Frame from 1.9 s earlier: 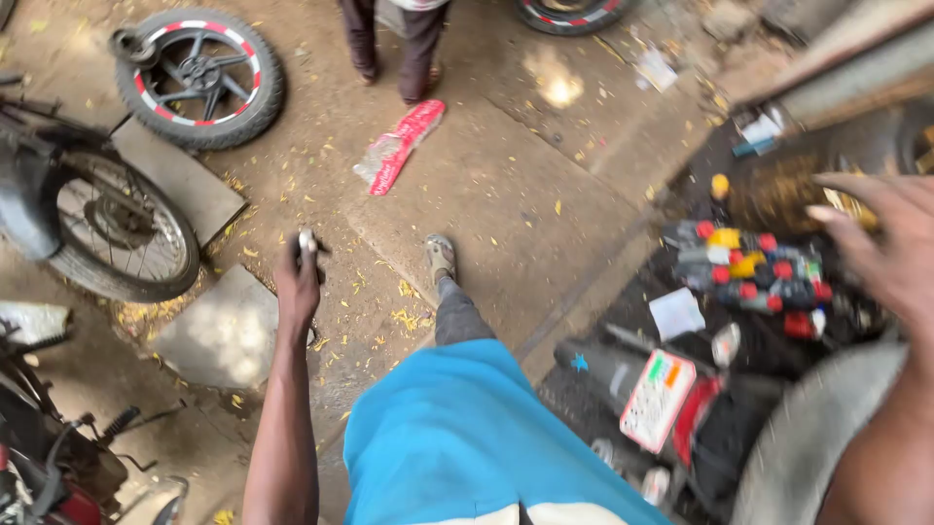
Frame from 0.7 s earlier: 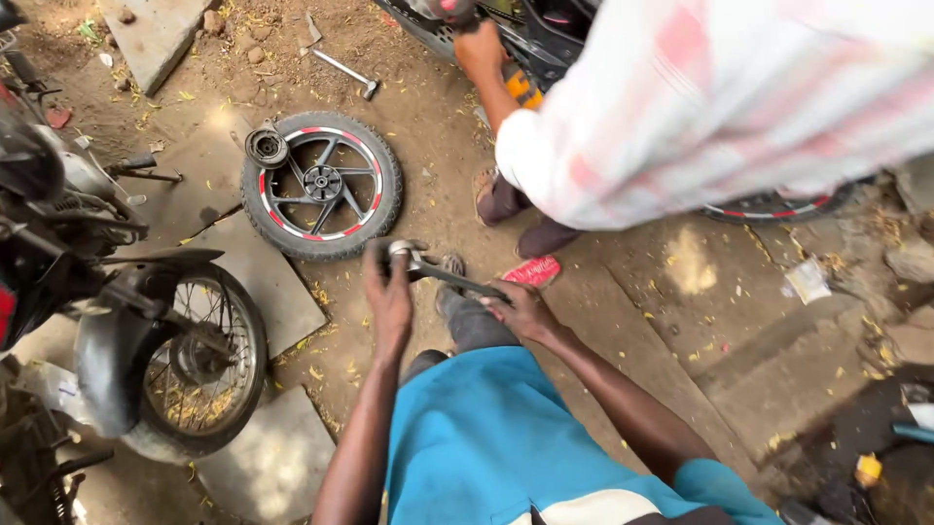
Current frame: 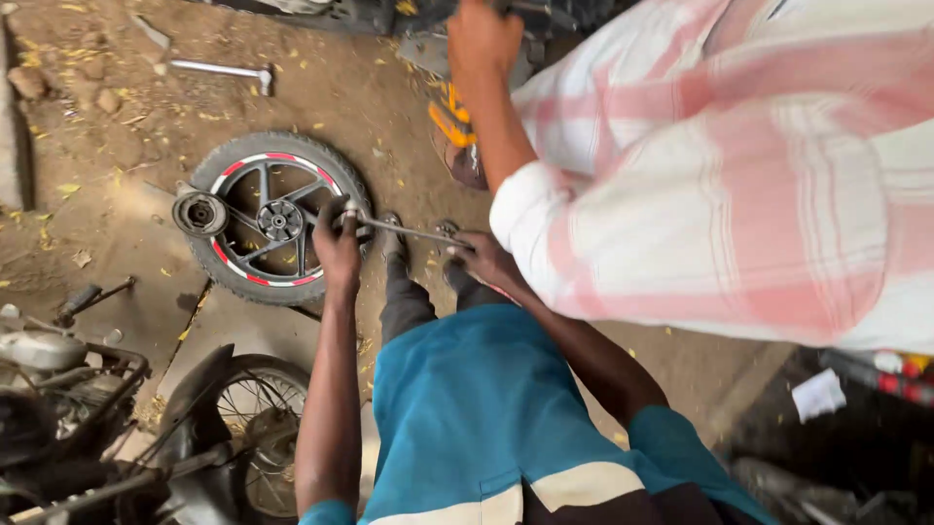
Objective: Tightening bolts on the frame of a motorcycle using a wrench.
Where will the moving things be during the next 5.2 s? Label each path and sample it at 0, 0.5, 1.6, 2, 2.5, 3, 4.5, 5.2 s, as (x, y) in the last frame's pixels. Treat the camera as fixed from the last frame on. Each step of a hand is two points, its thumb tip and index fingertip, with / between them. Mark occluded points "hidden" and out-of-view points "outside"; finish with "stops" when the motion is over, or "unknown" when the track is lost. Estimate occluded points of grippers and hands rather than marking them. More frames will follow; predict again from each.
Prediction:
silver ring wrench: (407, 230) (467, 172) (475, 114) (518, 99) (524, 119) (520, 116) (542, 123) (514, 127)
left hand: (351, 218)/(348, 208) (321, 180)/(326, 175) (361, 182)/(364, 182) (452, 112)/(450, 97) (520, 36)/(541, 14) (516, 27)/(538, 16) (497, 61)/(511, 53) (482, 37)/(479, 13)
right hand: (451, 261)/(449, 254) (472, 210)/(475, 224) (461, 130)/(448, 147) (510, 121)/(504, 139) (512, 132)/(507, 142) (507, 123)/(505, 130) (525, 122)/(528, 113) (512, 137)/(514, 129)

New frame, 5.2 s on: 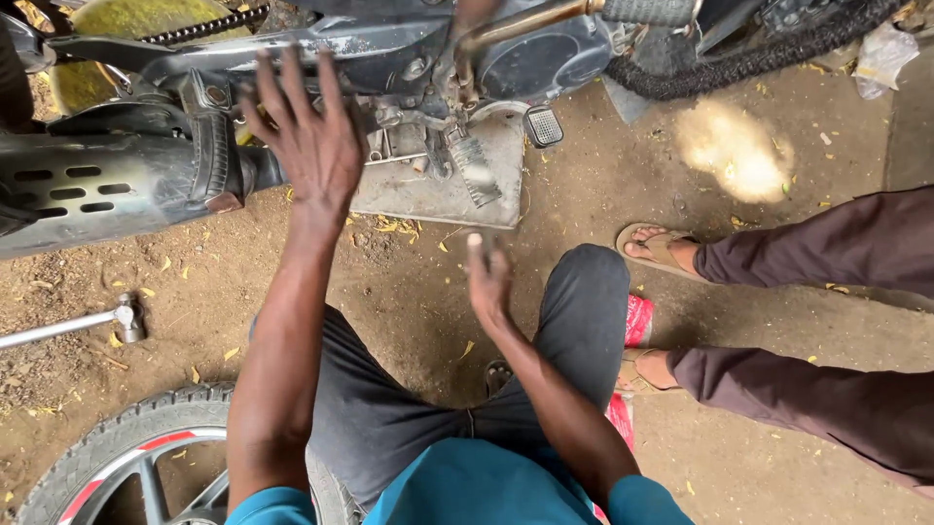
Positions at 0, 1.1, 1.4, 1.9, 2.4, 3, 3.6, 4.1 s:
silver ring wrench: (477, 219) (375, 132) (376, 134) (372, 140) (374, 145) (370, 162) (360, 161) (376, 158)
left hand: (346, 97)/(316, 52) (296, 85)/(285, 25) (289, 82)/(279, 27) (351, 186)/(335, 172) (356, 195)/(344, 181) (360, 188)/(353, 191) (352, 182)/(349, 196) (359, 188)/(351, 192)
right hand: (483, 236)/(478, 222) (365, 156)/(352, 154) (370, 152)/(362, 143) (371, 150)/(363, 142) (371, 166)/(377, 162) (439, 174)/(441, 156) (427, 169)/(446, 150) (408, 172)/(425, 161)

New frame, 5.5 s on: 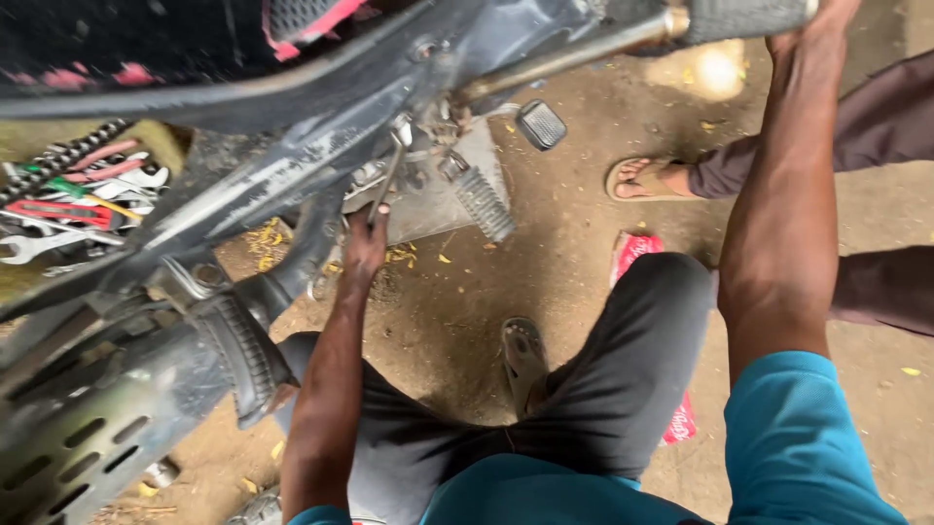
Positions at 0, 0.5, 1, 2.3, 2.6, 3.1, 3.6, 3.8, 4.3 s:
silver ring wrench: (387, 181) (395, 200) hidden (401, 157) (392, 175) (404, 190) (398, 170) (391, 168) (385, 178)
left hand: (385, 212)/(369, 214) (393, 217)/(384, 215) (410, 233)/(412, 219) (413, 170)/(423, 176) (408, 186)/(407, 183) (400, 203)/(400, 205) (391, 209)/(383, 212) (375, 214)/(376, 219) (370, 224)/(370, 230)

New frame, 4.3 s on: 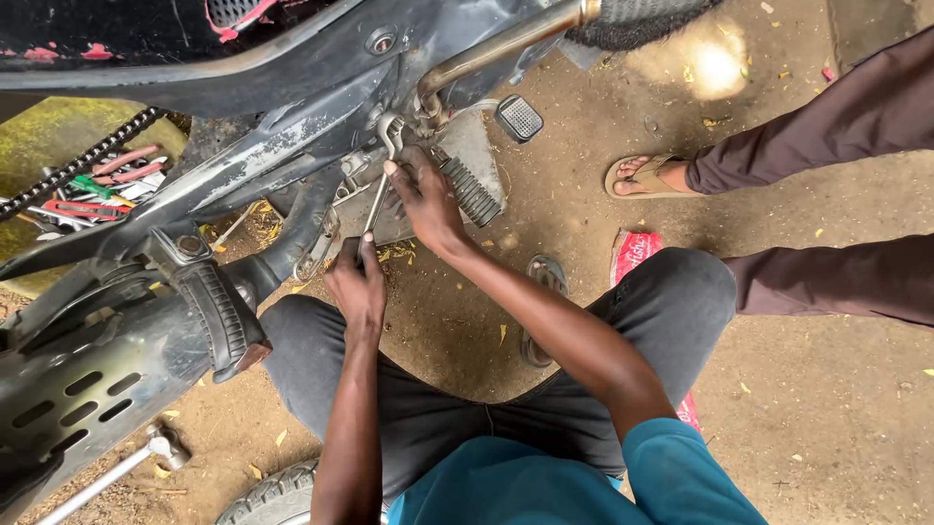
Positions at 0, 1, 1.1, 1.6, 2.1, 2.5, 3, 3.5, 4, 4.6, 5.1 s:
silver ring wrench: (379, 191) (370, 199) (369, 196) (368, 193) (369, 191) (373, 198) (403, 164) (406, 161) (404, 202) (415, 177) (410, 167)
left hand: (365, 235)/(366, 242) (359, 253)/(346, 241) (357, 256)/(339, 246) (357, 240)/(351, 252) (358, 240)/(347, 247) (360, 231)/(357, 242) (423, 182)/(438, 175) (436, 206)/(414, 199) (402, 242)/(406, 240) (426, 192)/(426, 171) (416, 199)/(420, 184)
right hand: (389, 168)/(387, 163) (383, 167)/(385, 163) (385, 168)/(388, 156) (385, 164)/(387, 159) (393, 165)/(395, 138) (397, 167)/(397, 141) (427, 169)/(419, 152) (423, 175)/(421, 148) (417, 185)/(414, 165) (455, 185)/(448, 170) (423, 174)/(424, 153)

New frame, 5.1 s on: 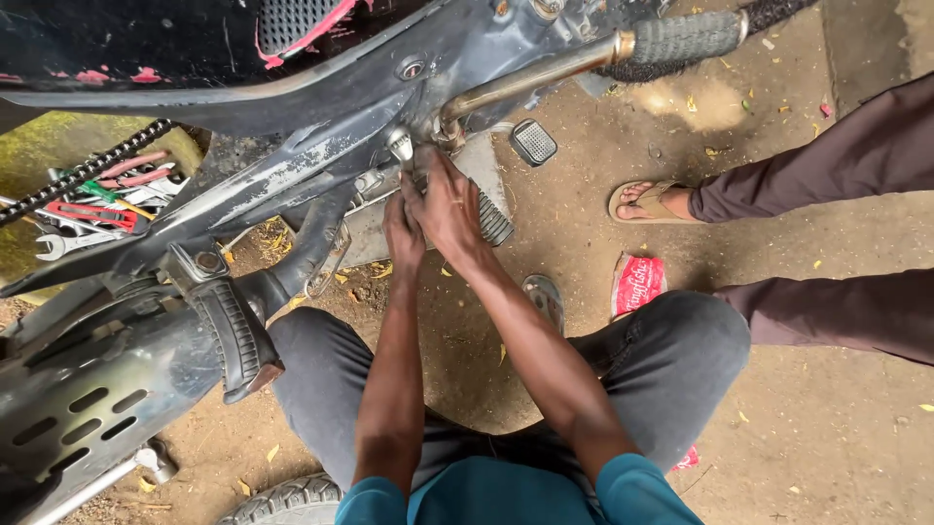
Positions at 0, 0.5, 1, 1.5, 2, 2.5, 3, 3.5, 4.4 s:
silver ring wrench: (404, 163) (407, 189) (403, 197) (406, 176) (408, 166) (409, 161) (404, 181) (395, 204) (394, 205)
left hand: (410, 196)/(414, 182) (406, 236)/(412, 235) (392, 236)/(397, 233) (400, 216)/(409, 209) (448, 188)/(416, 166) (437, 199)/(419, 182) (408, 234)/(410, 222) (384, 244)/(386, 234) (386, 238)/(390, 228)
right hand: (416, 170)/(418, 149) (418, 184)/(416, 166) (426, 186)/(416, 160) (426, 184)/(420, 158) (433, 176)/(422, 146) (422, 175)/(423, 158) (417, 195)/(426, 151) (405, 185)/(426, 142) (404, 182)/(413, 151)

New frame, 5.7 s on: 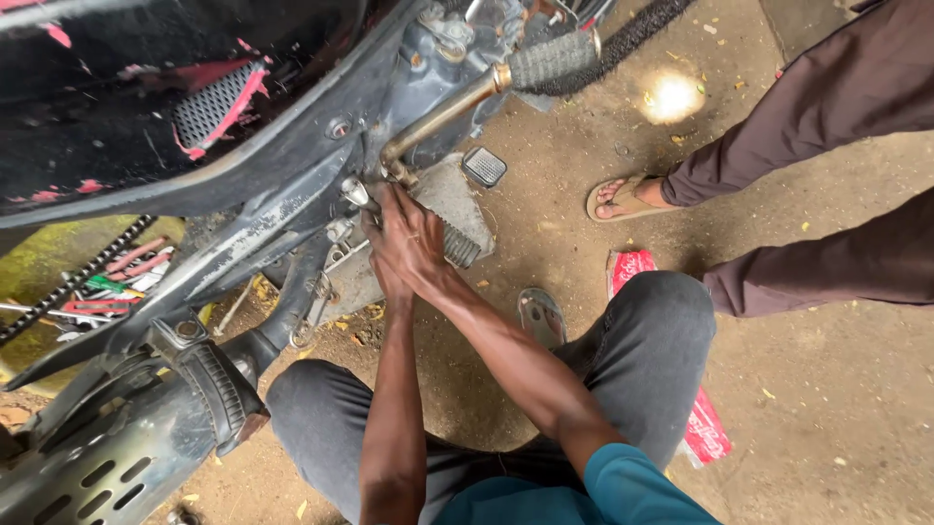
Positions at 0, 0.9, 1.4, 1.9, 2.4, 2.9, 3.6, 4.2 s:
silver ring wrench: (362, 203) (360, 244) (365, 232) (363, 216) (368, 197) (370, 235) (354, 238) (364, 238)
left hand: (402, 225)/(380, 218) (356, 282)/(355, 269) (365, 261)/(362, 248) (373, 239)/(375, 224) (414, 217)/(378, 207) (370, 268)/(371, 259) (349, 275)/(346, 262) (361, 261)/(360, 251)
right hand: (374, 208)/(377, 186) (362, 232)/(370, 195) (367, 217)/(374, 180) (375, 214)/(367, 188) (375, 204)/(373, 173) (375, 234)/(383, 201) (359, 223)/(368, 181) (369, 216)/(366, 185)

